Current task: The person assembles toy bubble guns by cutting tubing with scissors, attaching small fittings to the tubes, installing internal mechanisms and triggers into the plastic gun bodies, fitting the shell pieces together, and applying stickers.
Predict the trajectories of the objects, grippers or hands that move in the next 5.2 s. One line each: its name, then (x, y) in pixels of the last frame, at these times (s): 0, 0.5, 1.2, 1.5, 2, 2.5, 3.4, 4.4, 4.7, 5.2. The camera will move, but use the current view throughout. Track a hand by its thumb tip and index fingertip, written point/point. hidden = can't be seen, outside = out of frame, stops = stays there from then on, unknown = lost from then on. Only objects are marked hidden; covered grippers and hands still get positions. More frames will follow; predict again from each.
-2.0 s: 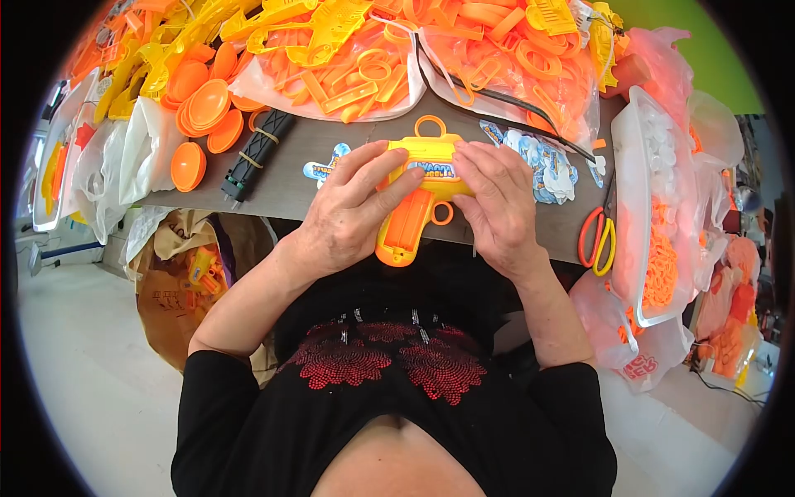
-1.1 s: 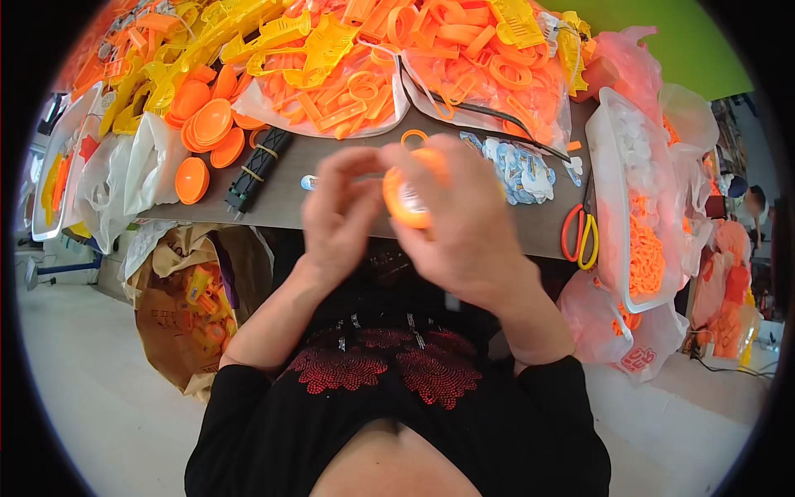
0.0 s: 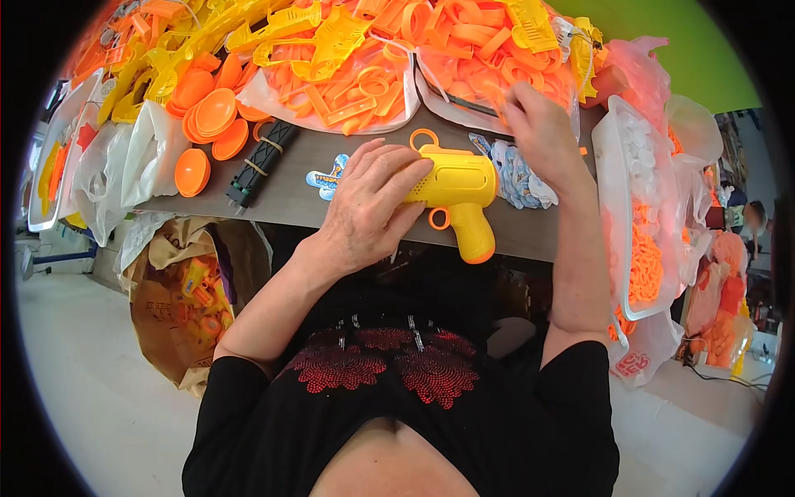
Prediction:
blue logo sticker: (324, 180) (324, 180) (324, 180) (324, 180) (331, 179) (368, 183) (484, 229) (473, 177) (468, 178) (467, 180)
orange oval plastic loop: (499, 99) (459, 152) (451, 169) (460, 176) (462, 178) (473, 176) stops
left hand: (416, 205)/(428, 164) (416, 205)/(432, 157) (417, 206)/(446, 176) (406, 201)/(426, 171) (320, 190)/(314, 174) (363, 189)/(352, 188) (470, 226)/(452, 234) (423, 204)/(455, 174) stops
right hand: (506, 104)/(506, 102) (478, 150)/(477, 141) (475, 169)/(471, 165) (478, 166)/(478, 155) (485, 175)/(490, 159) (436, 237)/(442, 214) (481, 243)/(498, 234) (476, 187)/(488, 139) (487, 176)/(481, 155) (480, 179)/(479, 166)

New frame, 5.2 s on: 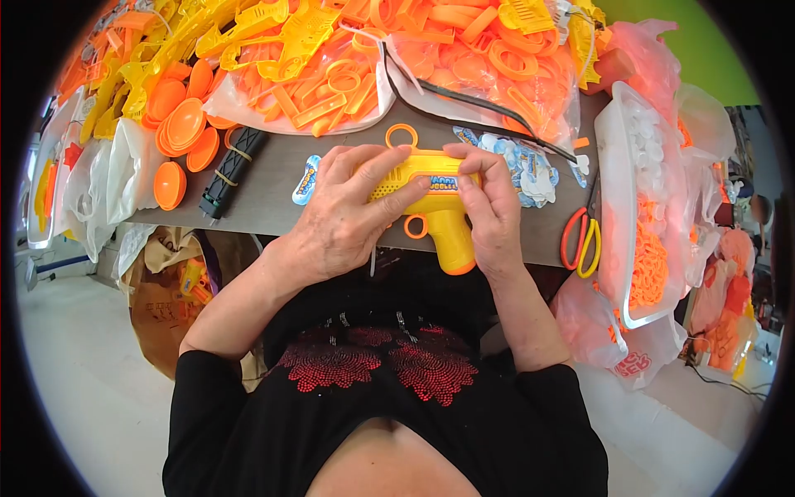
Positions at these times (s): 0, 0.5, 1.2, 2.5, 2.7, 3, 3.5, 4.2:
assembled yellow bubble gun: (427, 188) (422, 202) (166, 319) hidden hidden hidden hidden hidden
blue logo sticker: (443, 184) (412, 225) hidden hidden hidden hidden hidden hidden
yellow gun shell half: hidden outside outside (426, 157) (403, 192) stops
white motor mechanism with tube: hidden (573, 13) (573, 13) (574, 16) outside outside hidden hidden
orange battery compartment: hidden hidden hidden hidden hidden hidden (436, 5) outside
left hand: (392, 212)/(427, 181) (394, 242)/(388, 146) (147, 324)/(154, 312) (388, 226)/(384, 181) (390, 141)/(406, 83) outside unknown
right hand: (460, 182)/(459, 167) (444, 223)/(457, 137) outside outside outside unknown

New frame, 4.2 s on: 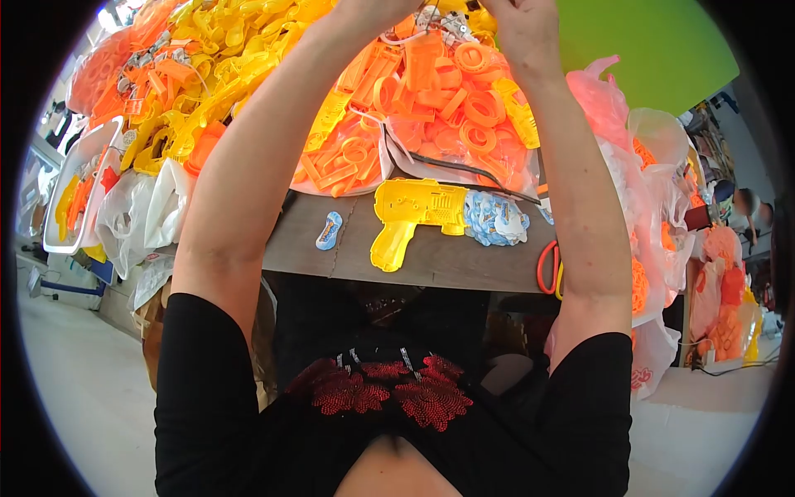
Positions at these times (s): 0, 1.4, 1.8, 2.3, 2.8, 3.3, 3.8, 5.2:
white motor mechanism with tube: hidden (431, 177) (429, 175) (432, 178) (436, 183) (439, 186) (450, 191) (438, 204)
orange battery compartment: (420, 68) (410, 150) (410, 150) (410, 150) (410, 150) (410, 150) (410, 150) (341, 249)
left hand: outside (421, 195)/(407, 187) (420, 192)/(406, 187) (423, 195)/(411, 189) (423, 197)/(417, 187) (424, 199)/(418, 184) (427, 285)/(434, 241) (383, 259)/(367, 238)
right hand: outside (432, 201)/(436, 214) (432, 196)/(438, 208) (425, 199)/(433, 196) (439, 224)/(436, 204) (444, 221)/(443, 202) (465, 188)/(464, 168) (446, 211)/(455, 192)

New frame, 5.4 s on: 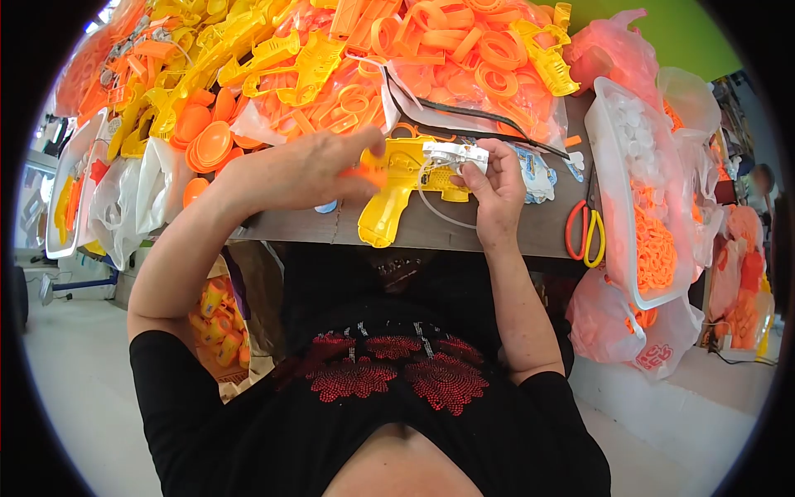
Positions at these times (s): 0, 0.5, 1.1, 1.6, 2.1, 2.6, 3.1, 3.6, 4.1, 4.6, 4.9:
yellow gun shell half: (402, 174) (402, 174) (402, 174) (402, 174) (417, 175) (417, 174) (425, 178) (425, 178) (425, 178) (425, 178) (431, 206)
white motor mechanism with tube: (456, 155) (454, 156) (456, 154) (458, 156) (457, 157) (453, 159) (454, 147) (446, 153) (450, 157) (459, 180) (449, 176)
orange battery compartment: (360, 178) (368, 159) (356, 183) (383, 169) (387, 194) (389, 194) (398, 194) (389, 199) (383, 217) (376, 237) (376, 237)
left hand: (370, 191)/(365, 156) (382, 169)/(394, 130) (395, 159)/(383, 137) (417, 153)/(403, 135) (410, 155)/(411, 133) (401, 167)/(407, 144) (416, 164)/(413, 144) (418, 161)/(413, 154) (422, 177)/(428, 170) (429, 181)/(460, 153) (423, 187)/(441, 148)
right hand: (466, 164)/(476, 142) (461, 167)/(475, 148) (464, 164)/(476, 146) (467, 165)/(477, 149) (469, 165)/(478, 149) (466, 167)/(473, 151) (479, 145)/(473, 135) (439, 156)/(439, 141) (447, 152)/(446, 141) (445, 170)/(445, 148) (455, 244)/(464, 172)

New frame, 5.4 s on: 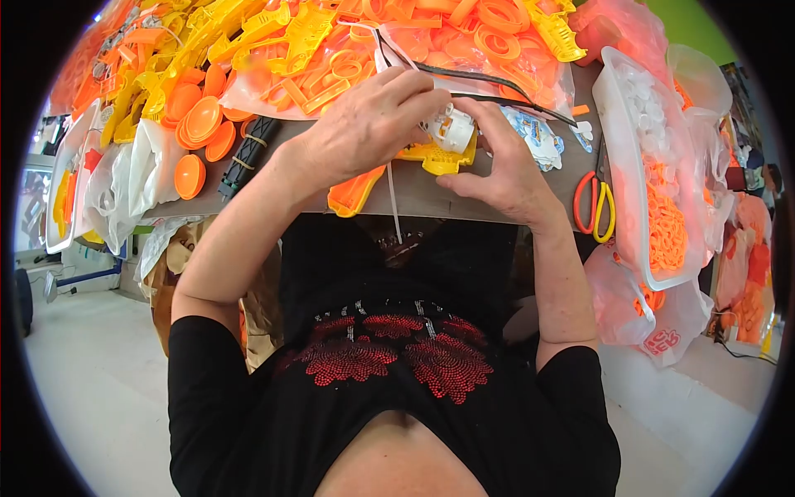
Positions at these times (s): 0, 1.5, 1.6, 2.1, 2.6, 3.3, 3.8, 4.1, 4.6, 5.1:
yellow gun shell half: (425, 153) (439, 122) (434, 120) (428, 133) (447, 145) (416, 145) (423, 130) (404, 124) stops
white motor mechanism with tube: (447, 127) (428, 86) (427, 83) (433, 91) (463, 107) (455, 115) stops
orange battery compartment: (358, 186) (399, 169) (396, 170) (387, 179) (397, 195) (397, 186) (402, 163) (398, 150) stops
red and yellow scissors: (596, 194) (596, 194) (596, 194) (596, 194) (596, 194) (596, 194) (596, 194) (597, 186) (586, 254) (458, 285)
left hand: (420, 133)/(444, 102) (411, 114)/(420, 71) (412, 115)/(416, 70) (412, 123)/(415, 74) (437, 131)/(454, 84) (402, 159)/(416, 122) (406, 148)/(423, 108) (419, 260)/(418, 234) (437, 245)/(449, 233) (431, 250)/(447, 232)
right hand: (447, 179)/(450, 100) (448, 129)/(455, 57) (443, 132)/(454, 57) (428, 145)/(463, 58) (450, 163)/(490, 79) (436, 232)/(449, 227) (482, 245)/(484, 240) (594, 207)/(607, 190) (557, 264)/(596, 239) (448, 305)/(446, 269)

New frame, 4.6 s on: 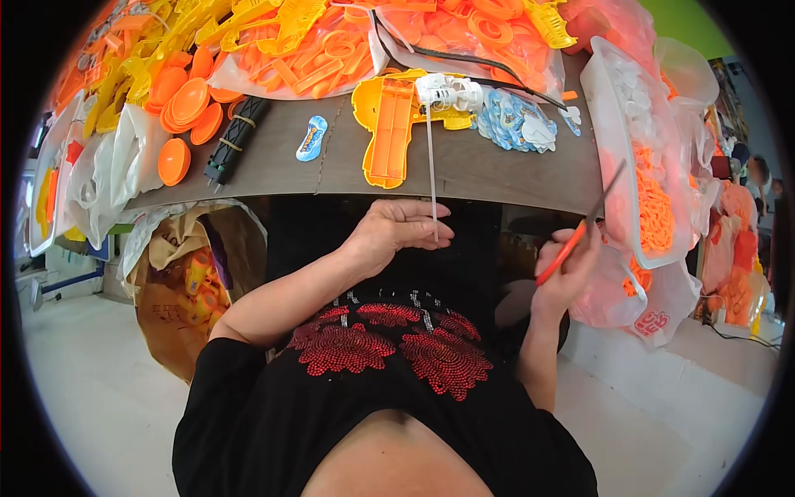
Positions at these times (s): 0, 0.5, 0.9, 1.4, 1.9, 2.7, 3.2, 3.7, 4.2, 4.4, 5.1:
red and yellow scissors: (580, 231) (454, 265) (452, 257) (534, 250) (574, 166) stops
translucent round cap fitting: hidden hidden hidden hidden hidden hidden (587, 122) (470, 136) (458, 153) (468, 148) (454, 166)
left hand: (433, 224)/(443, 212) (427, 228)/(441, 212) (430, 228)/(445, 213) (288, 210)/(288, 199) (192, 139)/(187, 124) (454, 183)/(466, 176) (465, 146)/(465, 136) (440, 143)/(437, 138) (437, 152)/(438, 145) (448, 159)/(452, 123) (447, 174)/(466, 138)
right hand: (553, 241)/(589, 217) (446, 284)/(440, 250) (437, 276)/(439, 250) (524, 250)/(514, 236) (574, 177)/(589, 159) (620, 106)/(624, 97) (595, 131)/(587, 131) (492, 140)/(468, 110) (449, 168)/(460, 129) (456, 167)/(473, 131) (466, 157)/(464, 155)

